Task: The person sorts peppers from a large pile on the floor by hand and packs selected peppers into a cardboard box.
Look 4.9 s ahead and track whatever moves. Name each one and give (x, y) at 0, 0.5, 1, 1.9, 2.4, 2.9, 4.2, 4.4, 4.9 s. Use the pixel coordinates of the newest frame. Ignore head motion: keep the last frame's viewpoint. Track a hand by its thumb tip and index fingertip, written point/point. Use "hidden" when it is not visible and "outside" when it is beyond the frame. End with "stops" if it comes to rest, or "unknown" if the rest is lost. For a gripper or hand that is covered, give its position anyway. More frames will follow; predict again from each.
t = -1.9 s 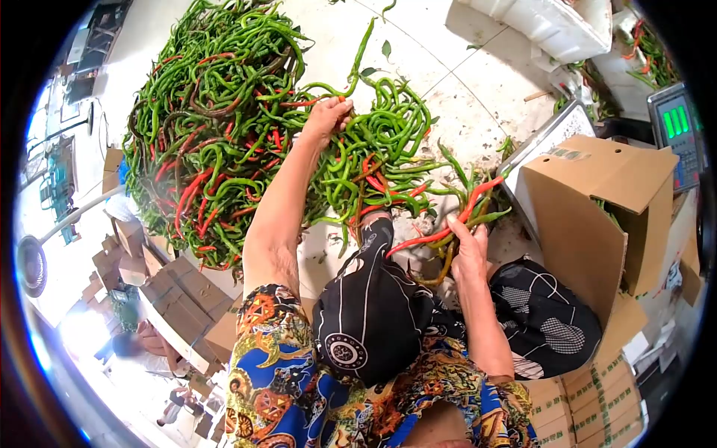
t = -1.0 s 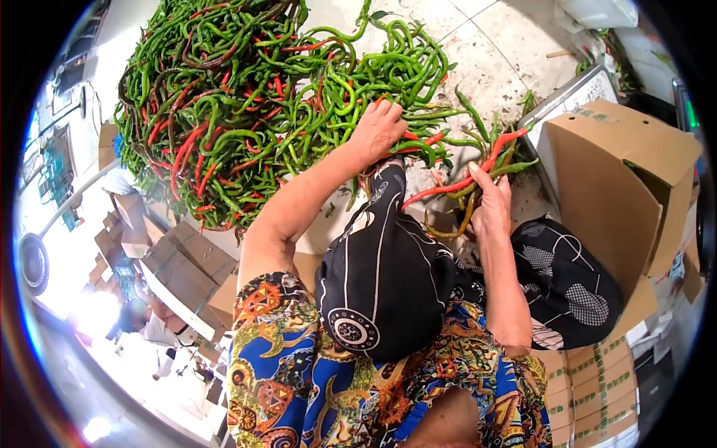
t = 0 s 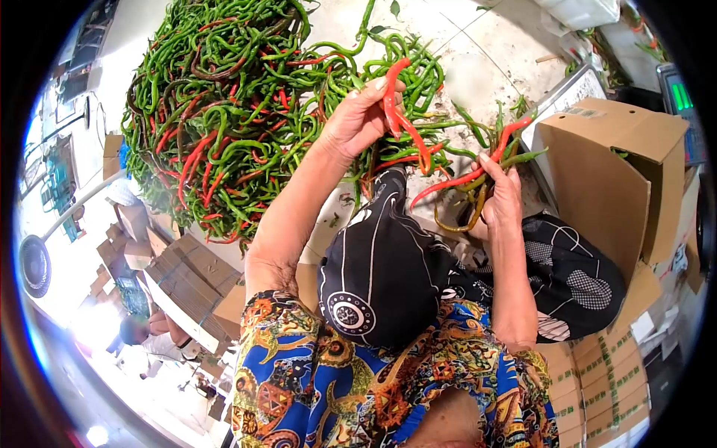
bunch of red and olive-green peppers: (482, 174) (479, 176) (482, 168) (477, 176) (488, 167) (486, 174) (480, 155) (485, 159) (492, 137)
curved red pepper: (391, 99) (429, 122) (448, 127) (460, 47) hidden hidden hidden hidden hidden
orange-red pepper: (414, 137) (441, 150) (460, 166) (464, 143) (474, 129) hidden hidden hidden hidden
curved green pepper: hidden hidden hidden hidden hidden hidden (481, 128) (466, 102) hidden
left hand: (379, 82)/(397, 85) (420, 99)/(430, 102) (440, 106)/(455, 114) (459, 21)/(454, 25) (479, 134)/(482, 137) (531, 15)/(533, 20) (474, 143)/(473, 137) (447, 114)/(445, 104) (471, 172)/(471, 143)
right hand: (484, 156)/(491, 151) (480, 156)/(486, 149) (475, 163)/(478, 145) (472, 164)/(473, 152) (479, 159)/(483, 141) (481, 162)/(488, 156) (467, 158)/(476, 140) (477, 158)/(484, 145) (478, 150)/(494, 139)

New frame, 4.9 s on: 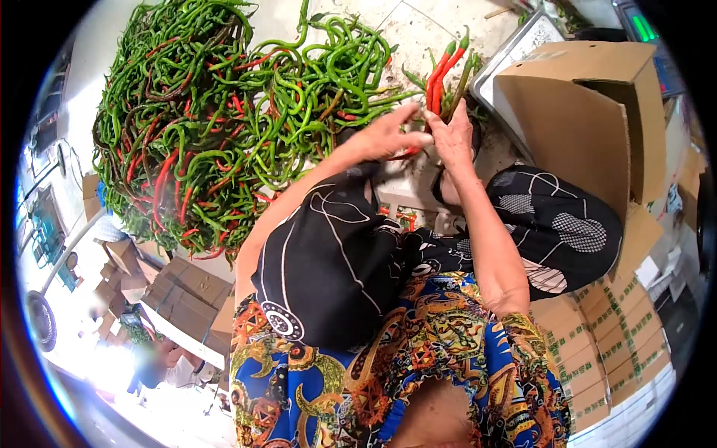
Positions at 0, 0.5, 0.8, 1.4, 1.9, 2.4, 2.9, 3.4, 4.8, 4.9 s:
bunch of red and olive-green peppers: (443, 95) (365, 61) (305, 61) (218, 133) (196, 199) (204, 292) (249, 344) hidden hidden hidden
left hand: (423, 134)/(422, 106) (377, 53)/(390, 52) (281, 44)/(292, 16) (182, 125)/(184, 91) (168, 203)/(159, 165) (187, 295)/(168, 269) (227, 348)/(226, 337) (227, 293)/(220, 288) (278, 99)/(263, 100) (275, 103)/(261, 107)
right hand: (430, 111)/(445, 98) (374, 110)/(376, 67) (426, 120)/(417, 102) (409, 144)/(402, 133) (390, 158)/(382, 146) (374, 176)/(366, 166) (378, 178)/(372, 171) (382, 164)/(376, 157) (386, 135)/(381, 132) (387, 137)/(383, 134)

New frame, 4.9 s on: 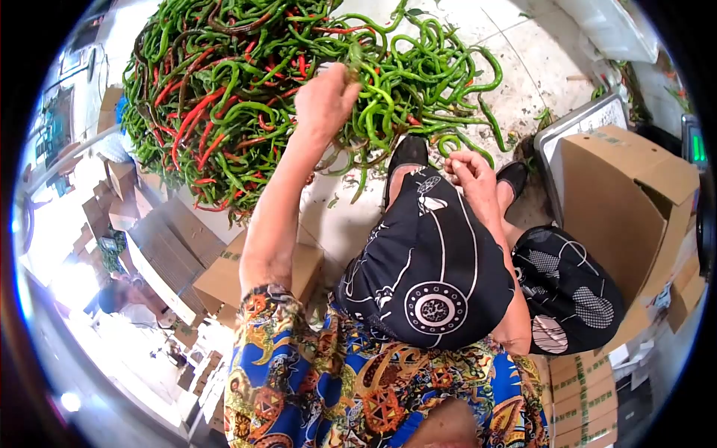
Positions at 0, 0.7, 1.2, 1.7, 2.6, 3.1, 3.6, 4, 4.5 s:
bunch of brownish-green and red peppers: hidden hidden (476, 151) (479, 138) (481, 131) (515, 139) (498, 139) stops
left hand: (360, 82)/(343, 81) (460, 152)/(462, 140) (402, 122)/(396, 116) (412, 116)/(416, 110) (447, 82)/(452, 85) (423, 96)/(413, 83) (422, 120)/(412, 96) (467, 172)/(476, 143) (409, 124)/(410, 118)
right hand: (456, 161)/(451, 156) (469, 149)/(457, 145) (466, 148)/(458, 153) (468, 134)/(465, 136) (477, 122)/(461, 119) (529, 127)/(519, 128) (493, 133)/(486, 127) (489, 146)/(479, 128) (494, 149)/(480, 127)

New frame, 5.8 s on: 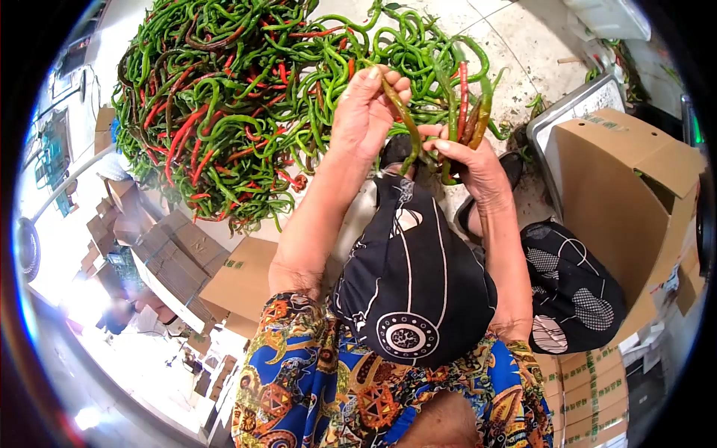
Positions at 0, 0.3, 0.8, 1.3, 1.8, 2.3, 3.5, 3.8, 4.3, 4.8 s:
bunch of brownish-green and red peppers: (464, 129) (458, 134) (483, 130) (482, 131) (490, 133) (500, 130) (481, 133) (478, 128) (476, 131) (482, 124)
small red pepper: hidden hidden (379, 129) (382, 129) (388, 149) hidden hidden hidden hidden hidden
handful of orange and green peppers: hidden hidden hidden hidden hidden hidden (367, 71) (359, 82) (370, 86) (380, 91)
left hand: (373, 71)/(383, 70) (397, 75)/(412, 78) (372, 130)/(371, 123) (383, 135)/(383, 123) (376, 112)/(383, 100) outside (363, 83)/(353, 78) (329, 80)/(342, 77) (363, 87)/(360, 81) (383, 115)/(372, 98)
right hand: (441, 143)/(433, 130) (438, 147)/(435, 131) (469, 134)/(471, 125) (464, 136)/(467, 127) (471, 137)/(473, 129) (473, 139)/(476, 129) (461, 136)/(465, 127) (461, 131)/(464, 122) stops

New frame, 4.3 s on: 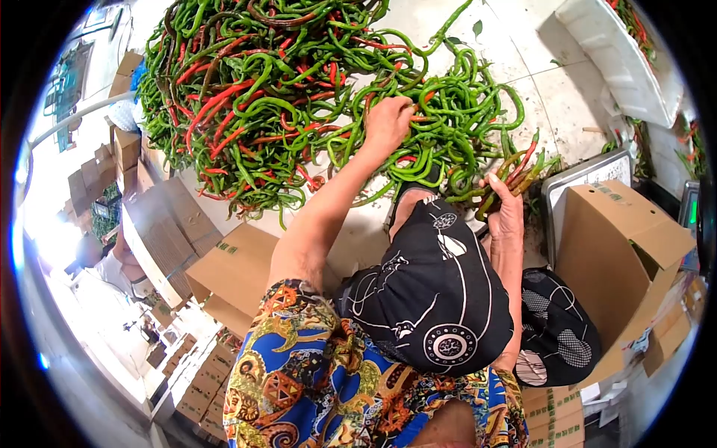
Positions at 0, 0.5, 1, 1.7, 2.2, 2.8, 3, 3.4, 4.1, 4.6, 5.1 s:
bunch of brownish-green and red peppers: (506, 179) (513, 175) (523, 178) (528, 187) (517, 190) (525, 188) (509, 184) (494, 176) (497, 177) (491, 173) (489, 177)
handful of orange and green peppers: (419, 112) (429, 120) (391, 96) (457, 131) (427, 87) hidden hidden hidden hidden hidden hidden
handful of thin red-brown peppers: hidden hidden hidden hidden hidden hidden hidden hidden (414, 161) (358, 125) (343, 146)
left hand: (413, 111)/(410, 104) (426, 143)/(419, 124) (409, 104)/(409, 103) (445, 133)/(445, 124) (433, 79)/(439, 81) outside (356, 88)/(357, 88) (384, 116)/(377, 115) (408, 146)/(416, 147) (369, 125)/(358, 118) (350, 138)/(356, 140)
right hand: (492, 176)/(495, 170) (496, 175)/(499, 169) (502, 179)/(504, 171) (508, 182)/(511, 177) (501, 182)/(500, 179) (506, 181)/(504, 178) (493, 182)/(493, 172) (476, 179)/(478, 170) (480, 175)/(483, 167) (475, 176)/(477, 170) (475, 175)/(477, 170)

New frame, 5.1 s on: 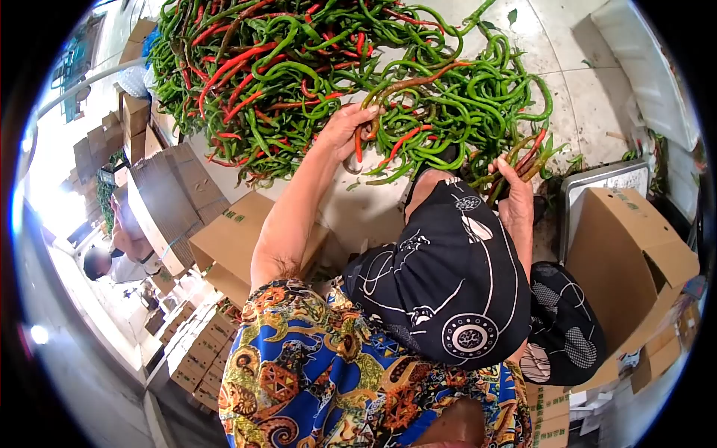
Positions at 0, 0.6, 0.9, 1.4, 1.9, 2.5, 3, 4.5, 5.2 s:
bunch of brownish-green and red peppers: (515, 166) (521, 166) (523, 169) (536, 181) (525, 171) (524, 163) (536, 159) (541, 161) (568, 174)
handful of thin red-brown peppers: (367, 118) (404, 110) (480, 96) hidden hidden hidden hidden hidden hidden
long orange-red pepper: hidden hidden hidden hidden hidden (443, 11) (485, 104) (540, 140) hidden
dark olive-green pepper: hidden hidden hidden hidden hidden hidden hidden (455, 54) (428, 53)
left hand: (375, 109)/(381, 112) (407, 107)/(416, 99) (483, 93)/(491, 86) (497, 17)/(494, 17) (415, 29)/(422, 20) (440, 9)/outside (466, 55)/(476, 60) (448, 32)/(462, 37) (433, 75)/(432, 69)
right hand: (501, 161)/(503, 157) (503, 162)/(503, 158) (506, 165)/(504, 162) (520, 170)/(519, 166) (509, 168)/(511, 164) (507, 159)/(507, 155) (524, 157)/(520, 148) (528, 164)/(527, 147) (560, 166)/(564, 154)

